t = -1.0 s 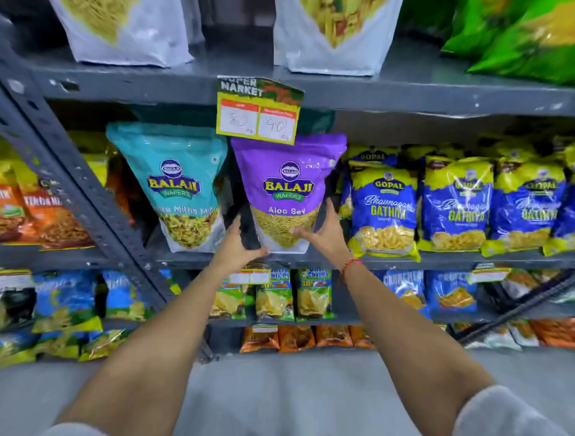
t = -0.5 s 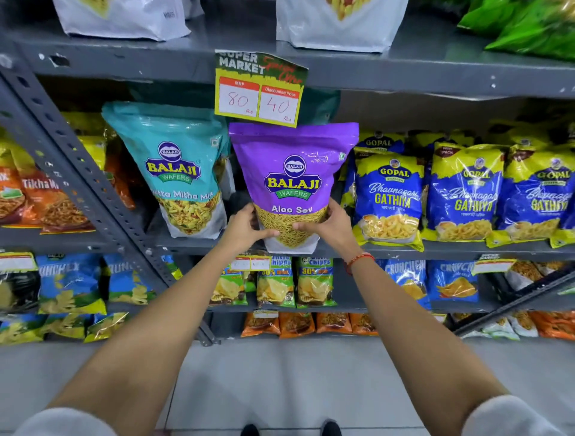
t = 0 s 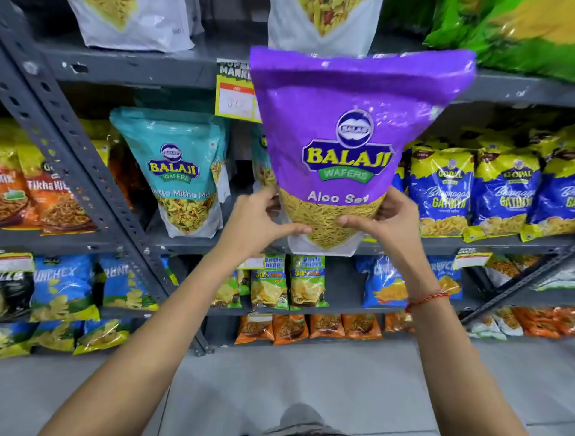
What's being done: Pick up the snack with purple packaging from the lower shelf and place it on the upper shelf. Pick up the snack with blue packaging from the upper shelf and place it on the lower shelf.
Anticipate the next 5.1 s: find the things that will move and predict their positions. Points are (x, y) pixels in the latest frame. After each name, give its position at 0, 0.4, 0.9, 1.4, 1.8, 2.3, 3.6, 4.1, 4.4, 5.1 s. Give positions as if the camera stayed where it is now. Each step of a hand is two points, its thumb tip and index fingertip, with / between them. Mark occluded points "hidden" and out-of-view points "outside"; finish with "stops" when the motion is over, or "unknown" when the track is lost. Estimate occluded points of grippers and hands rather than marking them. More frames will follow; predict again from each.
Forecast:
purple Balaji Aloo Sev pouch: (346, 157) outside outside outside stops
teal-blue Balaji Khatta Mitha pouch: (323, 22) (323, 22) (323, 22) (323, 22) outside outside (276, 180) (283, 185) stops
left hand: (315, 228)/(298, 195) (427, 56)/outside outside outside outside (284, 7)/outside (252, 246)/(235, 200) (265, 232)/(256, 205) (264, 239)/(254, 216) (265, 235)/(255, 211)
right hand: (338, 218)/(353, 192) (489, 34)/(529, 3) outside outside (316, 6)/outside (293, 5)/outside (255, 244)/(294, 200) (273, 235)/(302, 201) (280, 235)/(302, 208) (289, 241)/(307, 218)

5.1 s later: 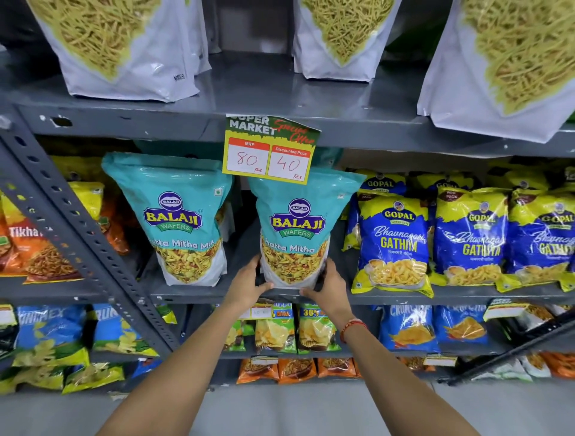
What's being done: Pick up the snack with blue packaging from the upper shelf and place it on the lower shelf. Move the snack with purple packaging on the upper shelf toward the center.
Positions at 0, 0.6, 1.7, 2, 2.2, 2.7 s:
purple Balaji Aloo Sev pouch: (505, 61) (505, 61) outside outside outside outside
teal-blue Balaji Khatta Mitha pouch: (297, 227) (307, 236) stops
left hand: (274, 283)/(262, 254) (378, 164)/(384, 148) (380, 83)/(352, 4) (343, 91)/(319, 20) (338, 108)/(312, 41) (336, 108)/(315, 57)
right hand: (301, 290)/(320, 262) (413, 165)/(420, 155) (425, 11)/outside (366, 42)/(406, 20) (355, 109)/(399, 35) (352, 107)/(392, 33)

